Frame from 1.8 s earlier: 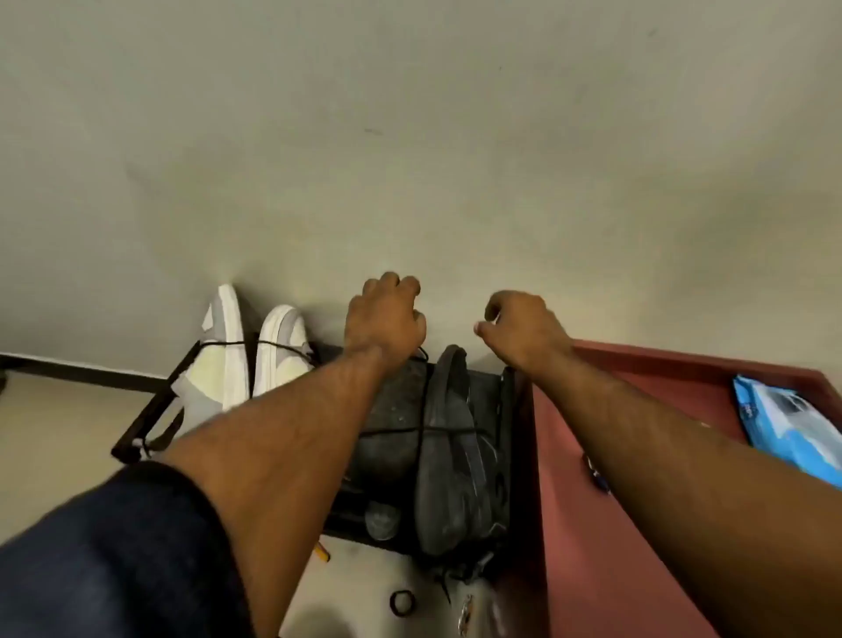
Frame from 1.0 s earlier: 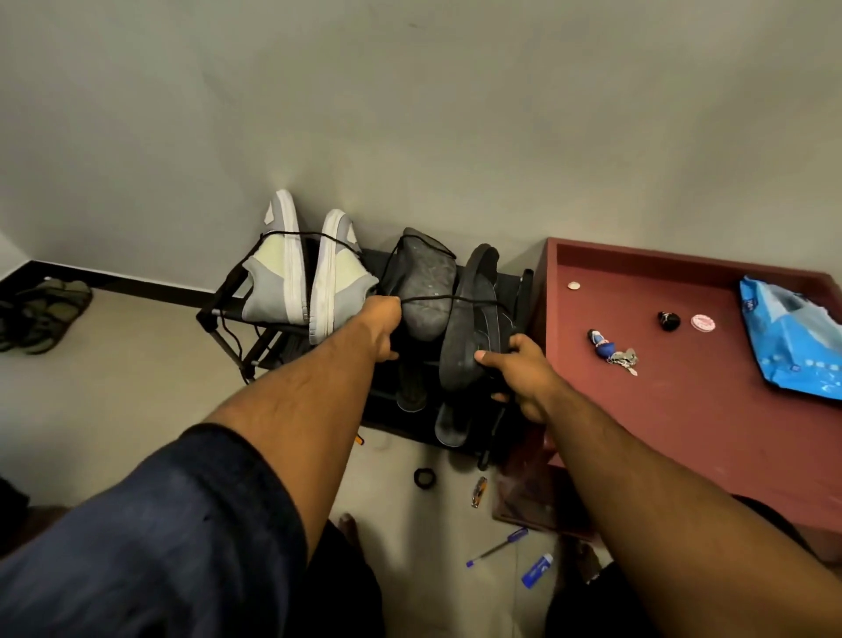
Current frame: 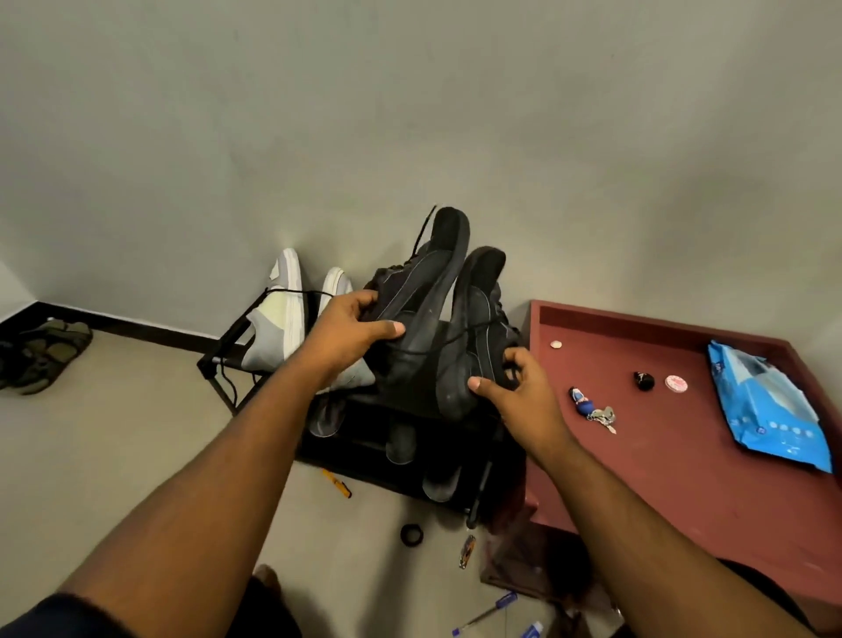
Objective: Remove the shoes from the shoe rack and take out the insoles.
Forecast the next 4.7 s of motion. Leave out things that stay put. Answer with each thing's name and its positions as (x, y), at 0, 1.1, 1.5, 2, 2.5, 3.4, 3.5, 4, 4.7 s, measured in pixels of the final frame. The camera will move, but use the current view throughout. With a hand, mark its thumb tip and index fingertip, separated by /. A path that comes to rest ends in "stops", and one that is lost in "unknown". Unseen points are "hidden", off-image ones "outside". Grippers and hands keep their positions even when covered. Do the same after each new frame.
black lace-up shoe: (414, 296) (315, 515) (342, 553) (352, 550) (360, 535) stops
black lace-up shoe: (476, 333) (386, 504) (411, 525) (401, 512) (397, 504) (393, 527) stops
white and grey sneaker: (276, 316) (276, 316) (276, 316) (276, 316) (276, 316) (283, 314) (283, 314) (233, 302) outside
white and grey sneaker: (339, 309) (339, 309) (339, 309) (339, 309) (339, 309) (344, 332) (342, 335) (303, 294) (40, 373)
left hand: (403, 326)/(400, 303) (333, 569)/(328, 560) (358, 592)/(355, 582) (384, 585)/(381, 561) (291, 550)/(271, 531) (269, 360)/(241, 340) (271, 366)/(261, 349) (202, 344)/(202, 323) outside
right hand: (470, 382)/(484, 360) (401, 587)/(393, 559) (434, 584)/(422, 563) (415, 557)/(405, 541) (406, 555)/(403, 542) (341, 381)/(373, 353) (336, 386)/(353, 367) (290, 340)/(301, 332) (63, 418)/(57, 414)

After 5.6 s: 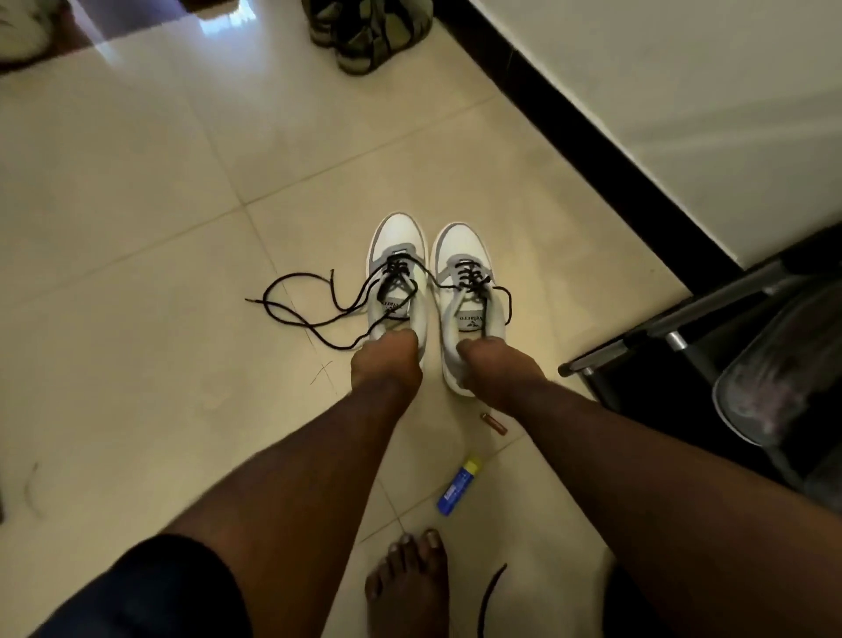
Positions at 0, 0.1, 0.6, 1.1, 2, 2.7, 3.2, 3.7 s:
white and grey sneaker: (396, 283) (396, 276) (412, 305) stops
pink-streaked grey insole: (776, 375) (776, 375) (776, 375) (788, 403) (462, 528) (430, 487) (468, 539) (468, 539)
pink-streaked grey insole: outside outside outside outside (576, 531) (545, 473) stops
left hand: (408, 353)/(408, 350) (432, 346)/(429, 338) (769, 425)/(700, 384) (737, 423)/(742, 422) (438, 610)/(451, 620) (379, 541)/(355, 517) outside outside
right hand: (461, 376)/(464, 361) (473, 381)/(475, 364) outside outside outside/(588, 636) (492, 573)/(495, 538) outside outside

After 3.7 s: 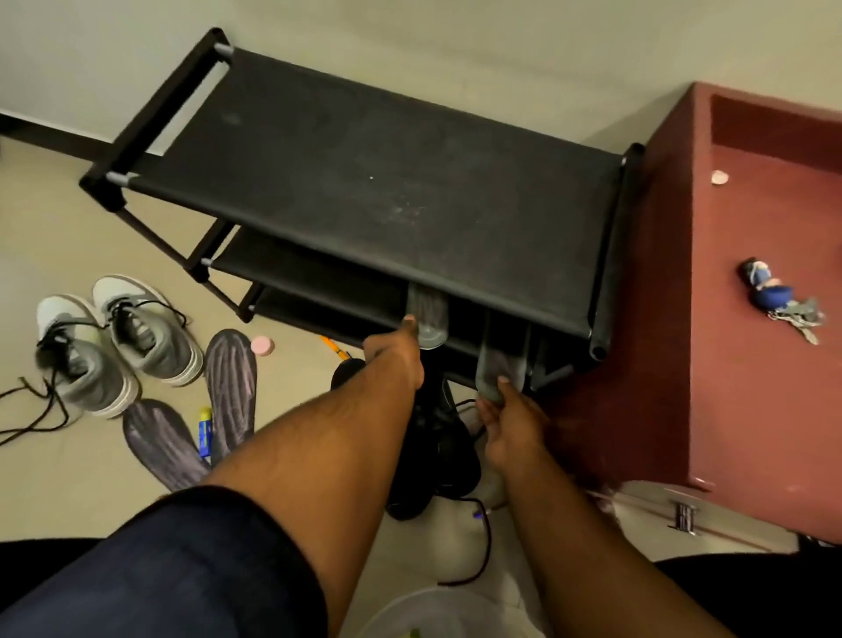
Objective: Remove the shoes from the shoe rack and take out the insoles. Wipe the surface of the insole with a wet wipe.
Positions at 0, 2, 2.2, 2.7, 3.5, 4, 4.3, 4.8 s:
greenish grey insole: (428, 317) (253, 439) (246, 445) stops
dark grey insole: (503, 358) (300, 416) stops
white wet wipe: hidden hidden hidden hidden hidden outside outside (355, 382)
left hand: (415, 300)/(405, 333) (208, 483)/(202, 482) (339, 421)/(350, 416) outside outside outside outside (295, 434)/(299, 435)
right hand: (495, 379)/(496, 381) (343, 484)/(334, 482) (390, 435)/(385, 441) outside outside outside outside (354, 401)/(350, 391)

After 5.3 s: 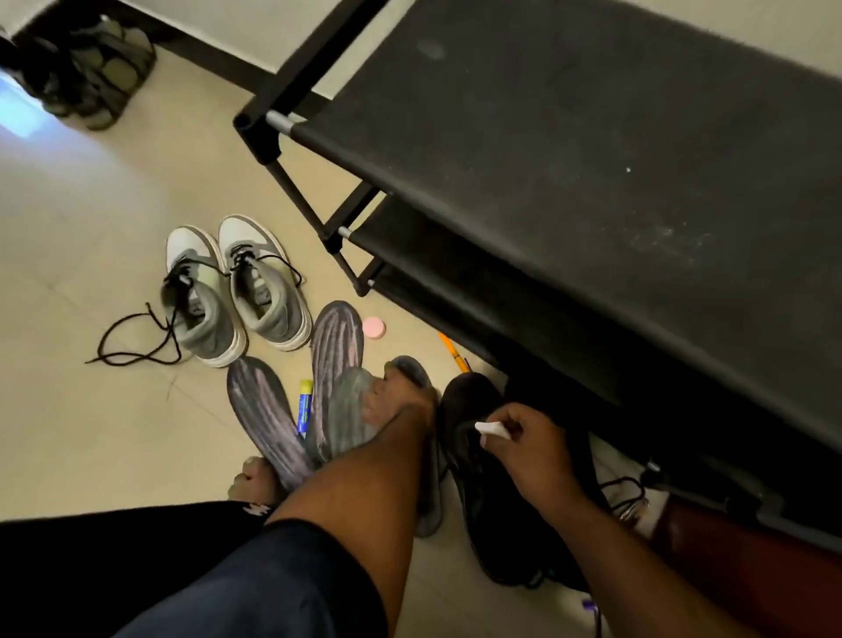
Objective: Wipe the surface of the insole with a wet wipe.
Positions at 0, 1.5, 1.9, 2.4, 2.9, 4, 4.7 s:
greenish grey insole: (350, 414) (732, 613) (760, 568) (700, 602) (677, 593) (666, 549) (672, 550)
white wet wipe: (492, 429) outside outside outside outside outside outside
left hand: (431, 387)/(395, 370) (723, 231)/(795, 323) outside (813, 309)/outside (806, 311)/outside (766, 284)/outside (769, 287)/outside
right hand: (479, 437)/(484, 433) outside outside outside outside outside outside

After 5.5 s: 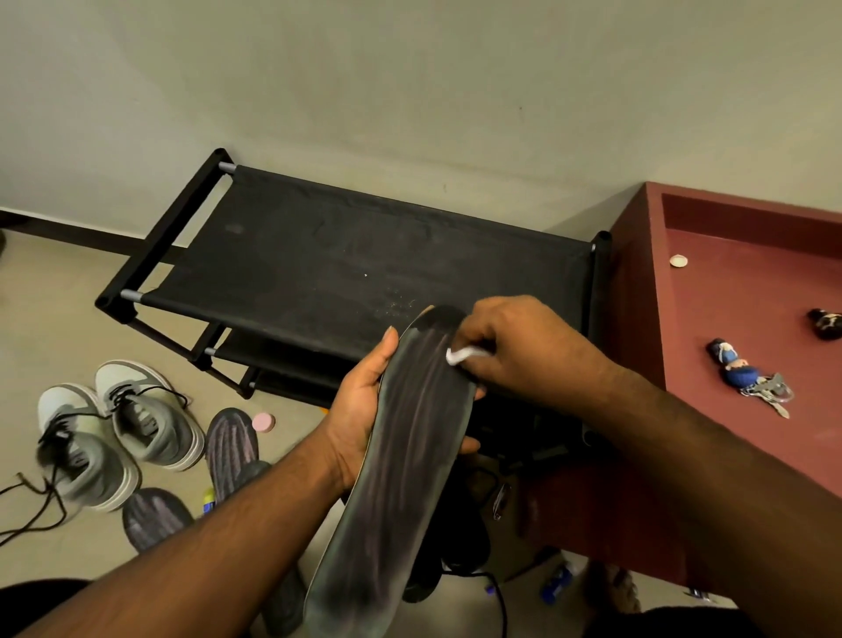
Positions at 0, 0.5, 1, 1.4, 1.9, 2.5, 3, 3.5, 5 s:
greenish grey insole: (397, 471) (398, 491) (359, 531) (335, 536) (354, 525) (359, 505) (356, 509) (345, 516) (352, 485)
white wet wipe: (463, 354) (445, 361) (431, 353) (386, 368) (401, 367) (415, 359) (401, 370) (372, 412) (411, 386)
left hand: (400, 331)/(467, 357) (401, 339)/(473, 365) (371, 385)/(445, 424) (346, 391)/(419, 433) (376, 378)/(423, 395) (371, 362)/(431, 384) (371, 363)/(435, 389) (377, 369)/(412, 400) (367, 349)/(432, 372)
right hand: (455, 357)/(446, 357) (433, 361)/(431, 362) (420, 354)/(416, 353) (374, 365)/(372, 366) (392, 367)/(381, 365) (409, 354)/(400, 352) (394, 372)/(385, 369) (360, 415)/(353, 417) (411, 384)/(397, 381)

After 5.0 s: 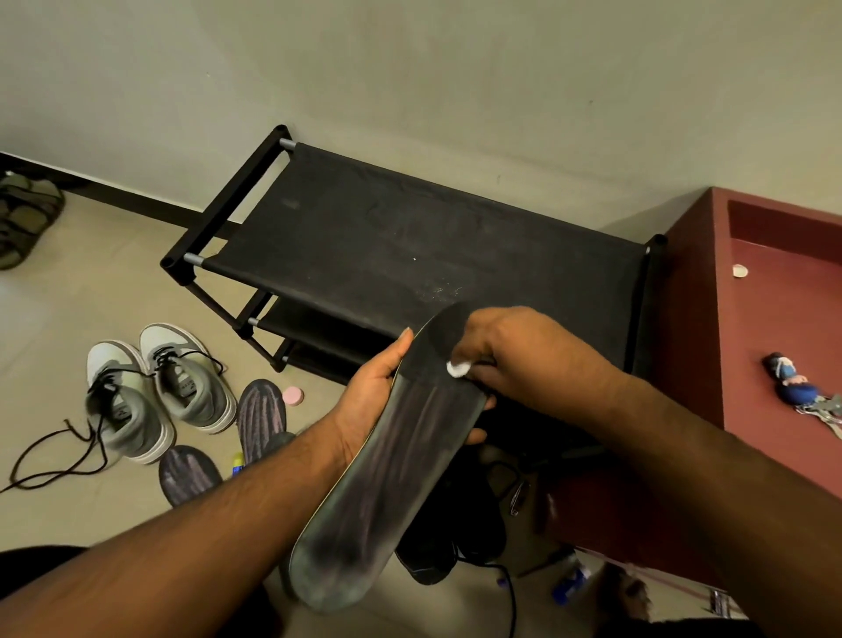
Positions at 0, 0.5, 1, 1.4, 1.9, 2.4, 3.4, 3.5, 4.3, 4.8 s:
greenish grey insole: (395, 458) (393, 454) (395, 448) (401, 431) (423, 432) (426, 429) (430, 383) (429, 379) (443, 385) (442, 388)
white wet wipe: (459, 368) (475, 388) (473, 362) (464, 354) (461, 348) (469, 344) (467, 357) (461, 388) (468, 384) (464, 380)
left hand: (418, 329)/(479, 358) (415, 329)/(477, 359) (409, 323)/(473, 355) (396, 309)/(463, 335) (392, 314)/(470, 343) (393, 312)/(478, 346) (390, 294)/(475, 329) (388, 293)/(473, 334) (415, 300)/(491, 334) (419, 310)/(489, 338)
right hand: (460, 367)/(445, 363) (473, 389)/(467, 393) (472, 363)/(467, 365) (461, 356)/(457, 359) (457, 345)/(452, 347) (464, 339)/(457, 341) (453, 359)/(453, 359) (450, 395)/(450, 393) (460, 389)/(456, 387) (458, 383)/(453, 382)

